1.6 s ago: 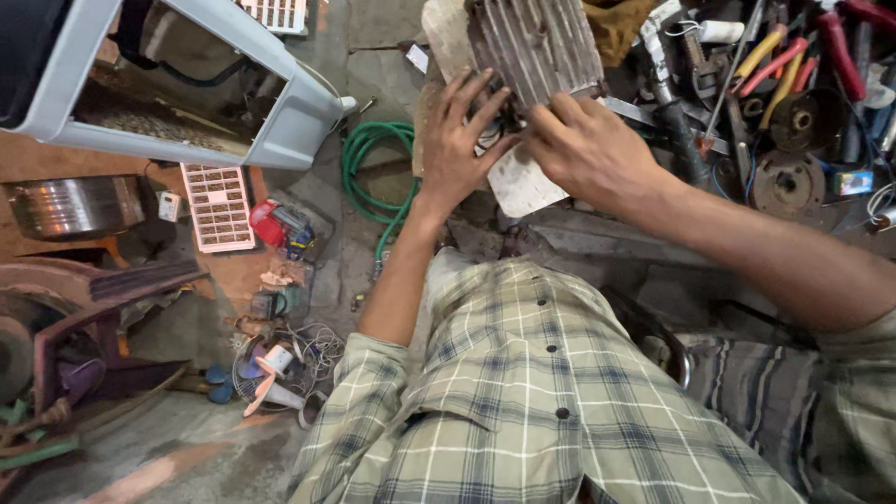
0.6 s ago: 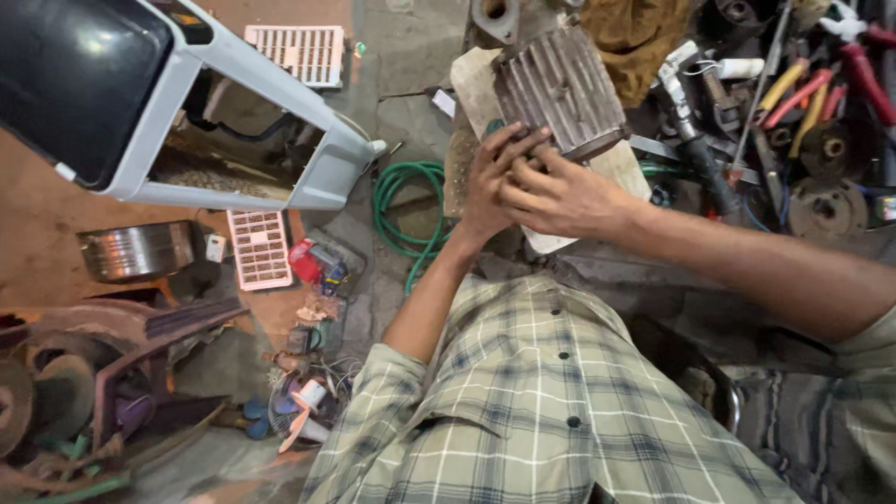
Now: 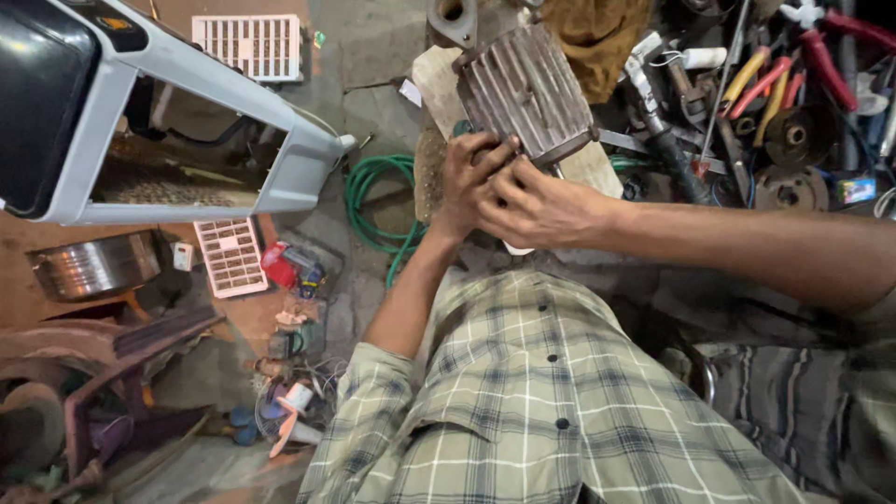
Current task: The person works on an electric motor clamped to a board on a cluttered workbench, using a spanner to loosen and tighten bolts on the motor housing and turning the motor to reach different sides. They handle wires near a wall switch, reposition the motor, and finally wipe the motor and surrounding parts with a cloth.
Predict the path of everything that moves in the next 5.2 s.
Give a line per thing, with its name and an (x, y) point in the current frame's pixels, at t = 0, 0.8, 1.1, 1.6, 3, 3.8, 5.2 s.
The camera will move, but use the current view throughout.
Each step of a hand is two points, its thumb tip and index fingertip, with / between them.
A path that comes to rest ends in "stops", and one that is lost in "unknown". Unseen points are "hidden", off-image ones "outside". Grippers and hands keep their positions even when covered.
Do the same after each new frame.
finned electric pump motor: (525, 95) (520, 102) (517, 106) (517, 108) (524, 112) (519, 111) (517, 118)
small steel spanner: hidden (530, 195) (529, 200) (530, 198) (573, 147) (561, 163) hidden
left hand: (517, 186)/(518, 158) (522, 199)/(517, 172) (520, 203)/(516, 175) (513, 207)/(517, 178) (540, 167)/(456, 148) (537, 176)/(461, 158) (538, 173)/(474, 153)
right hand: (516, 224)/(499, 197) (526, 201)/(544, 188) (529, 205)/(549, 186) (533, 202)/(552, 187) (586, 156)/(580, 152) (564, 165)/(582, 159) (574, 89)/(572, 80)

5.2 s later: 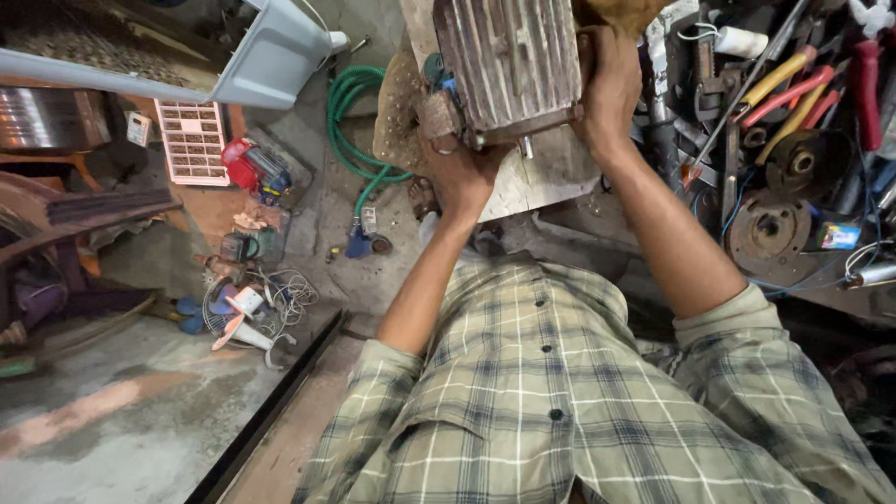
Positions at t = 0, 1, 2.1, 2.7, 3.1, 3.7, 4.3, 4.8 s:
left hand: (518, 135)/(452, 94) (521, 128)/(439, 86) (517, 131)/(479, 114) (521, 134)/(452, 90) (522, 131)/(439, 90) (518, 141)/(447, 95) (516, 149)/(471, 115) (517, 141)/(459, 112)
right hand: (587, 44)/(588, 31) (588, 131)/(590, 123) (569, 127)/(570, 114) (563, 141)/(567, 135) (566, 139)/(558, 130) (547, 143)/(562, 138) (563, 133)/(576, 131) (598, 87)/(592, 83)

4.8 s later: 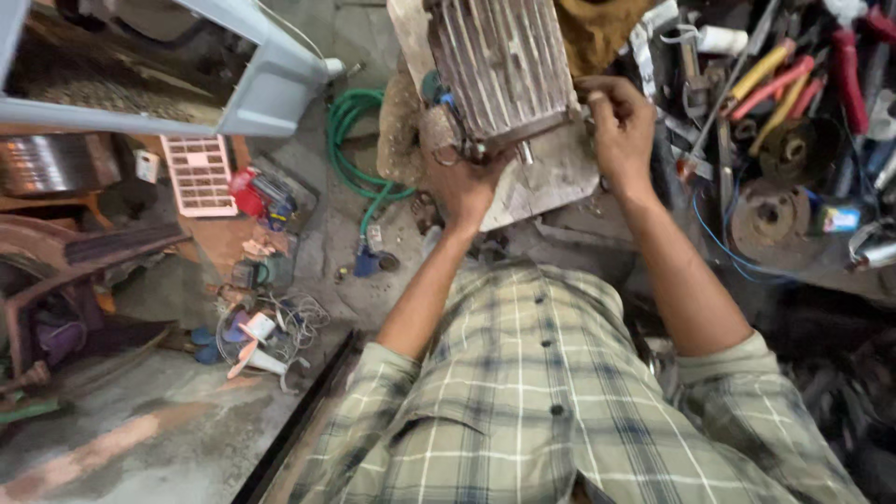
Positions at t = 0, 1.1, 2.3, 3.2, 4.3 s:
left hand: (515, 150)/(458, 127) (511, 154)/(472, 130) (496, 164)/(475, 152) (529, 130)/(539, 139) (523, 140)/(528, 170)
right hand: (589, 94)/(583, 90) (582, 72)/(581, 71) (630, 129)/(624, 122) (613, 122)/(605, 99) (582, 105)/(618, 91)

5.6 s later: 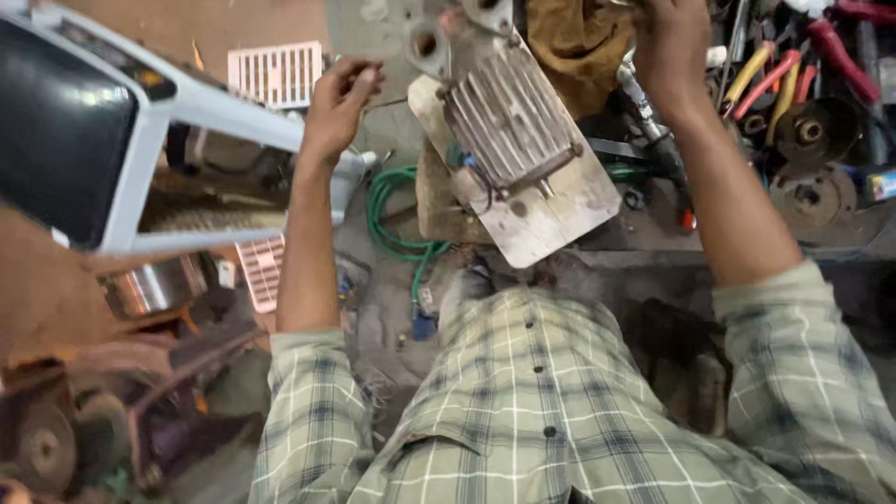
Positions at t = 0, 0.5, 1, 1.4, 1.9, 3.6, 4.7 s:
finned electric pump motor: (507, 115) (518, 129) (517, 129) (515, 128) (508, 117) (504, 123) (504, 99)
left hand: (372, 67)/(382, 64) (458, 67)/(464, 48) (458, 65)/(475, 50) (456, 39)/(463, 34) (418, 79)/(422, 58) (414, 110)/(424, 55) (421, 44)/(423, 46)

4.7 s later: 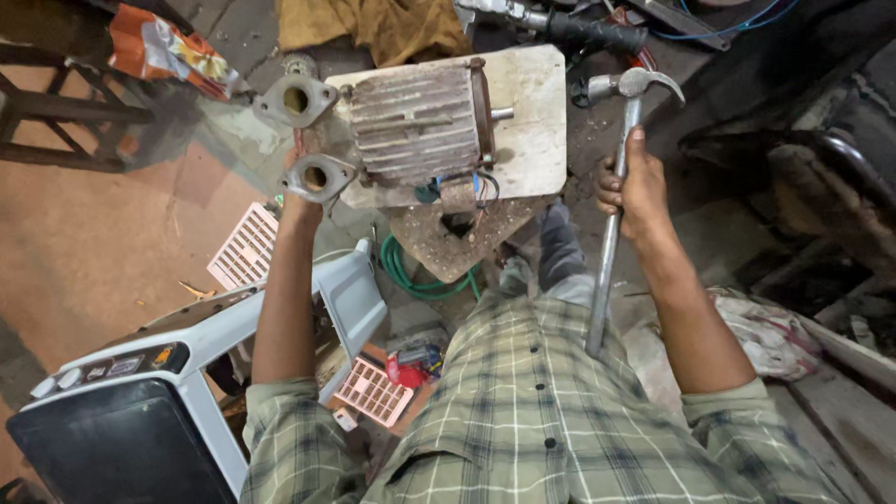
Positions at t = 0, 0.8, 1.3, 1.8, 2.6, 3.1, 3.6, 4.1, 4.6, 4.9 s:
finned electric pump motor: (410, 123) (416, 130) (428, 139) (432, 133) (422, 120) stops
steel claw hammer: (620, 175) (635, 148) hidden hidden hidden hidden hidden hidden hidden hidden
left hand: (315, 143)/(319, 142) (331, 158)/(329, 137) (339, 165)/(343, 164) (349, 161)/(349, 157) (468, 259)/(437, 241) (447, 220)/(436, 193) (448, 213)/(439, 184) (475, 206)/(459, 198) (484, 198)/(454, 187) (486, 199)/(439, 179)
right hand: (639, 131)/(609, 163) (649, 98)/(625, 131) unknown

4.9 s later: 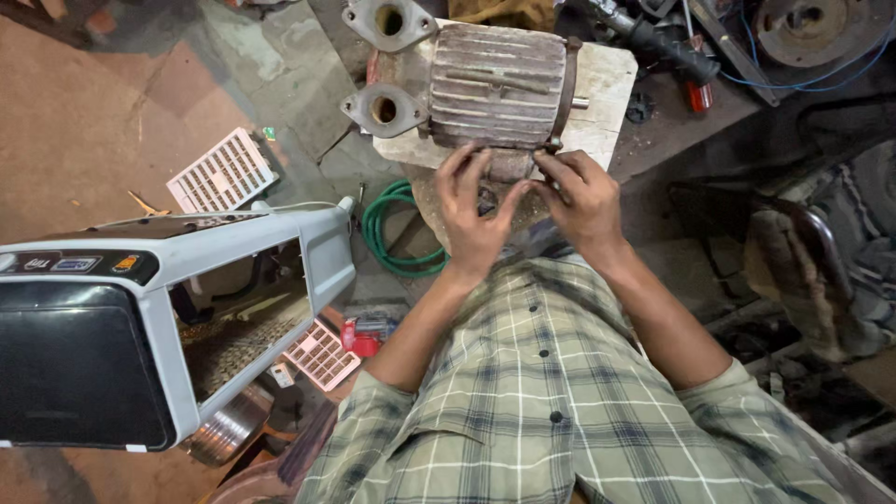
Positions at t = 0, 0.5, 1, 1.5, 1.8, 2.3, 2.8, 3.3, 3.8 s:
left hand: (526, 184)/(489, 151) (404, 156)/(384, 142) (383, 101)/(369, 74) (397, 162)/(393, 167) (515, 226)/(514, 215) (532, 239)/(528, 234) (558, 206)/(562, 206) (508, 194)/(501, 184) (502, 217)/(499, 212)
right hand: (536, 182)/(542, 151) (593, 150)/(600, 127) (575, 97)/(573, 114) (576, 157)/(569, 163) (546, 182)/(532, 185) (542, 214)/(544, 205) (555, 186)/(550, 188) (574, 207)/(568, 198) (568, 191)/(565, 201)

